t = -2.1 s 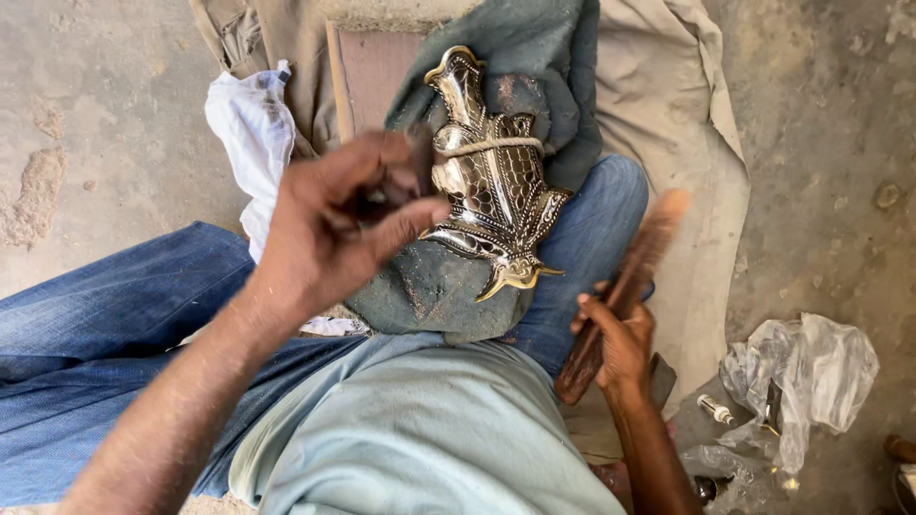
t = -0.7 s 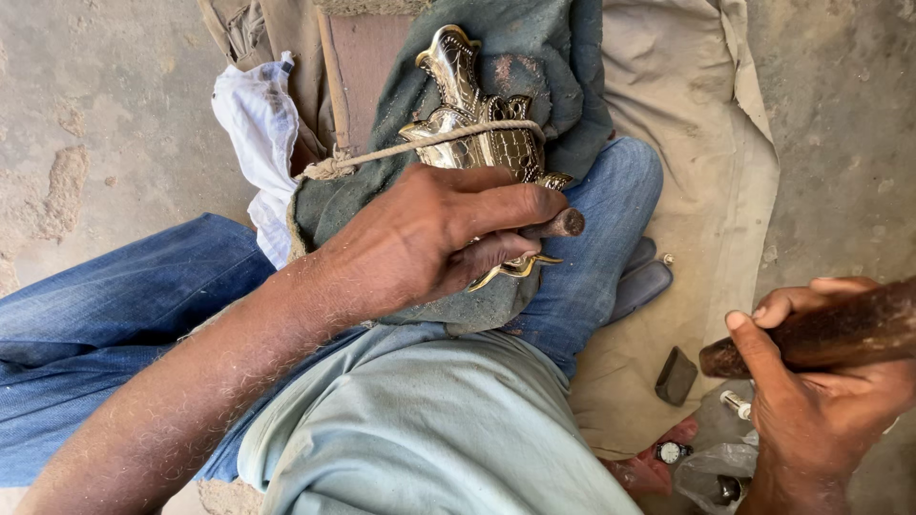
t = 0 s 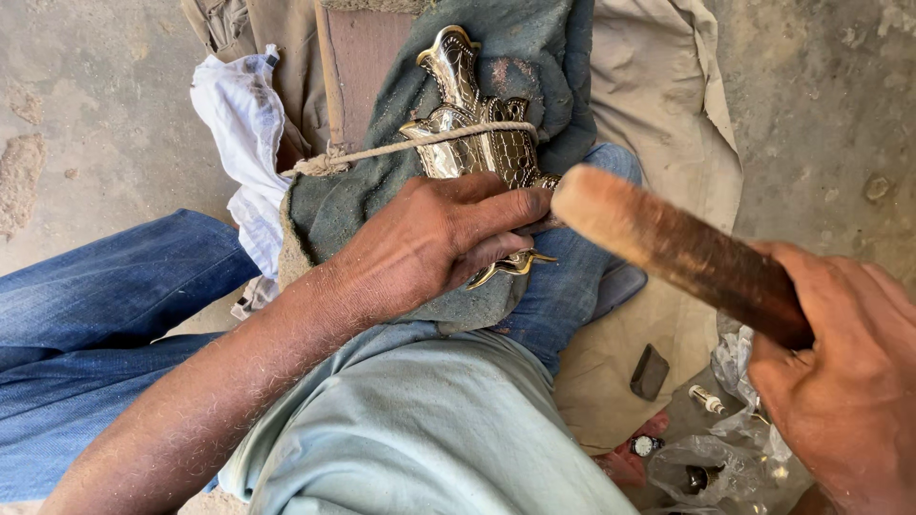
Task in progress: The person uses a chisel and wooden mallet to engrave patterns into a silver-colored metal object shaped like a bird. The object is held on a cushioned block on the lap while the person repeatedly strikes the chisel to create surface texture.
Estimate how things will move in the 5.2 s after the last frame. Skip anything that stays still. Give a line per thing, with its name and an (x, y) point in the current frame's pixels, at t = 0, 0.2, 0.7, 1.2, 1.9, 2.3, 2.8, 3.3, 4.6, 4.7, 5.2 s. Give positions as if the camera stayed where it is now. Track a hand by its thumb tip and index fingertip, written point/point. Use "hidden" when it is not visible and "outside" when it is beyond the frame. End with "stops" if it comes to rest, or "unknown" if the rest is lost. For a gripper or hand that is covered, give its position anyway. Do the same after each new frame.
wooden mallet stick: (701, 262) (707, 265) (686, 291) (777, 391) (709, 305) (757, 123) (556, 75) (562, 21) (563, 122) (589, 55) (582, 135)
small metal chisel: (538, 226) (549, 228) (543, 246) (551, 268) (415, 182) (404, 173) (410, 173) (413, 168) (429, 184) (430, 172) (435, 183)
left hand: (525, 253)/(550, 199) (528, 258)/(557, 207) (522, 271)/(558, 231) (499, 263)/(560, 258) (443, 227)/(422, 184) (441, 202)/(403, 192) (445, 201)/(407, 176) (443, 200)/(409, 164) (454, 204)/(423, 176) stops
right hand: (757, 309)/(778, 255) (751, 309)/(778, 260) (727, 338)/(751, 297) (722, 328)/(754, 325) (605, 314)/(622, 299) (648, 237)/(691, 186) (703, 102)/outside (639, 89)/(593, 7) (675, 136)/(633, 40) (649, 131)/(618, 38) (669, 150)/(621, 58)

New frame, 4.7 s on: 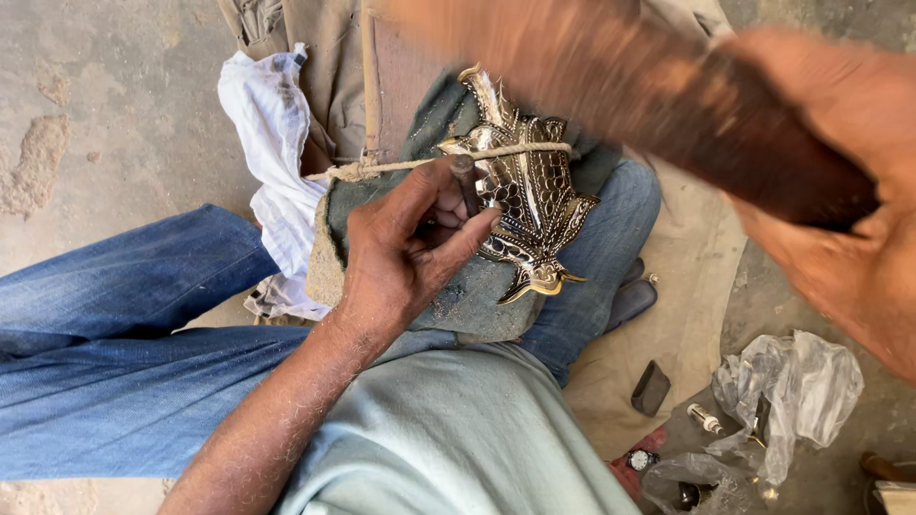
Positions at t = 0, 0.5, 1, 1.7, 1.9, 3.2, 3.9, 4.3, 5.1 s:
wooden mallet stick: (651, 93) (631, 167) (614, 174) (608, 133) (602, 187) (596, 129) (650, 151) (668, 205) (758, 143)
small metal chisel: (468, 187) (472, 199) (470, 199) (474, 190) (477, 207) (487, 192) (495, 197) (503, 204) (513, 201)
left hand: (486, 219)/(461, 188) (486, 222)/(465, 187) (488, 222)/(463, 196) (489, 221)/(474, 179) (491, 223)/(473, 197) (507, 226)/(485, 178) (512, 233)/(498, 181) (513, 237)/(506, 180) (513, 241)/(511, 181)
right hand: (703, 170)/(686, 82) (718, 188)/(680, 95) (715, 206)/(680, 105) (717, 211)/(698, 113) (738, 239)/(709, 132) (713, 211)/(714, 94) (784, 247)/(754, 144) (762, 236)/(747, 153) (762, 257)/(762, 169)

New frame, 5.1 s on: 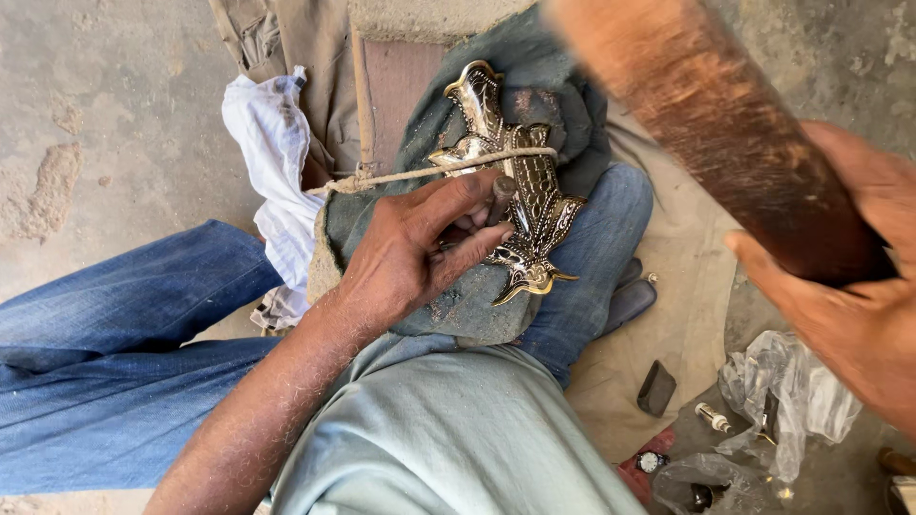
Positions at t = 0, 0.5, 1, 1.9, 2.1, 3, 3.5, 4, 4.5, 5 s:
wooden mallet stick: (730, 136) (677, 192) (670, 201) (841, 213) (733, 159) (778, 147) (696, 204) (709, 317) (721, 378) (679, 372)
small metal chisel: (499, 202) (500, 202) (501, 207) (484, 209) (487, 206) (502, 218) (408, 169) (589, 266) (587, 277) (579, 295)
left hand: (501, 240)/(497, 183) (500, 242)/(499, 182) (502, 239)/(502, 189) (500, 247)/(480, 209) (499, 243)/(481, 203) (507, 251)/(501, 206) (449, 213)/(431, 181) (557, 287)/(614, 251) (558, 294)/(622, 270) (548, 297)/(613, 283)
right hand: (743, 246)/(735, 160) (739, 257)/(721, 167) (743, 240)/(739, 171) (766, 220)/(834, 119) (768, 251)/(793, 179) (747, 262)/(748, 178) (668, 268)/(698, 239) (616, 365)/(652, 315) (626, 411)/(651, 390) (649, 398)/(682, 381)

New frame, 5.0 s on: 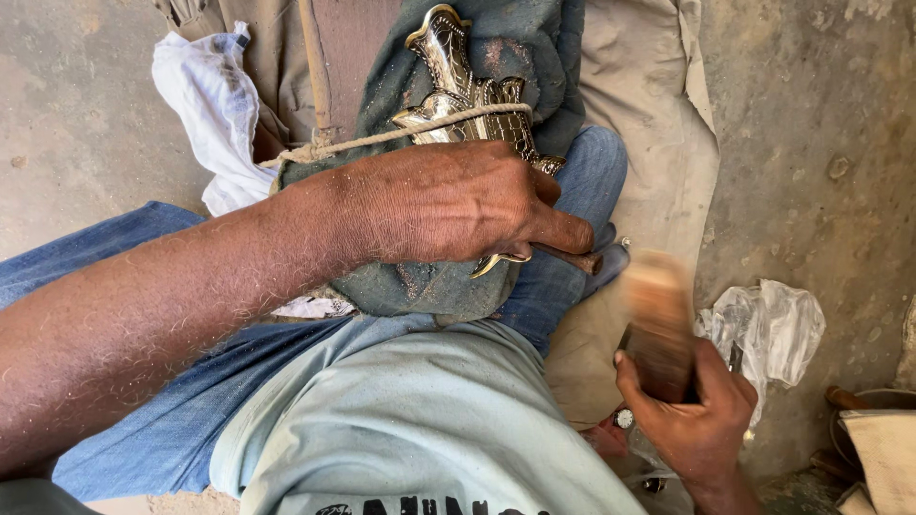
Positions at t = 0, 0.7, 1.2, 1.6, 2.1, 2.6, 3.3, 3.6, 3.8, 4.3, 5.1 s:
wooden mallet stick: (660, 329) (639, 320) (804, 374) (645, 305) (707, 311) (767, 312) (735, 356) (662, 396) (654, 375) (665, 327) (613, 332)
small metal chisel: (565, 256) (564, 258) (565, 243) (562, 240) (565, 241) (566, 238) (552, 251) (440, 386) (481, 270) (564, 248) (570, 264)
left hand: (533, 260)/(599, 242) (534, 248)/(603, 241) (529, 254)/(594, 234) (533, 254)/(598, 225) (533, 258)/(598, 225) (527, 263)/(593, 228) (507, 283)/(556, 248) (442, 426)/(476, 388) (482, 289)/(502, 261) (534, 256)/(596, 236) (546, 255)/(586, 256)
right hand: (631, 357)/(663, 337) (627, 365)/(659, 351) (650, 337)/(667, 337) (629, 351)/(656, 340) (626, 349)/(651, 343) (630, 348)/(652, 334) (613, 354)/(644, 332) (584, 363)/(613, 345) (552, 332)/(569, 322) (584, 364)/(608, 347) (567, 366)/(595, 350)

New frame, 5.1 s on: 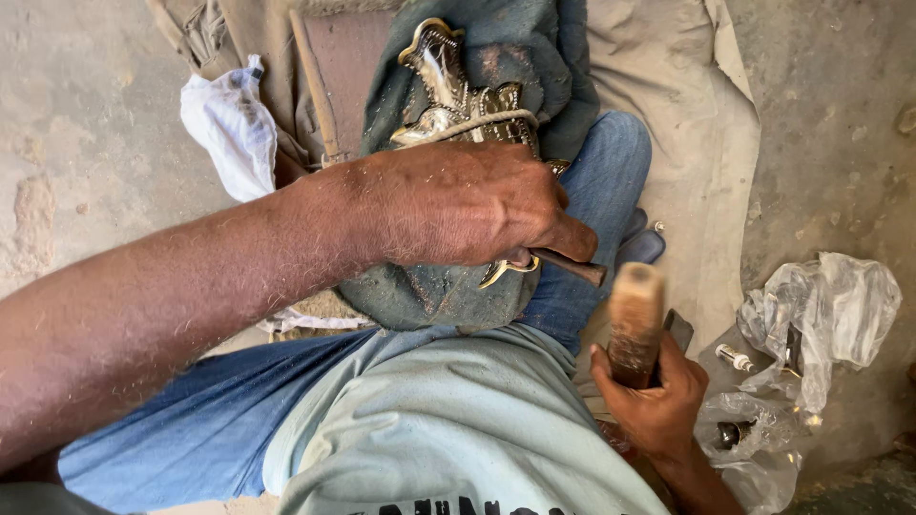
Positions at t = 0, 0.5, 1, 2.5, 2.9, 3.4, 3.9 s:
wooden mallet stick: (635, 326) (720, 366) (640, 321) (648, 321) (751, 353) (633, 306) (671, 235)
small metal chisel: (567, 263) (567, 263) (563, 260) (552, 256) (558, 258) (552, 251) (407, 180)
left hand: (541, 256)/(583, 253) (535, 245)/(595, 247) (532, 257)/(598, 245) (517, 260)/(582, 241) (523, 272)/(593, 244) (515, 235)/(578, 234) (439, 210)/(412, 185)
right hand: (590, 364)/(618, 346) (621, 354)/(641, 349) (598, 362)/(622, 351) (605, 357)/(628, 345) (630, 349)/(647, 344) (600, 359)/(621, 349) (593, 296)/(613, 271)

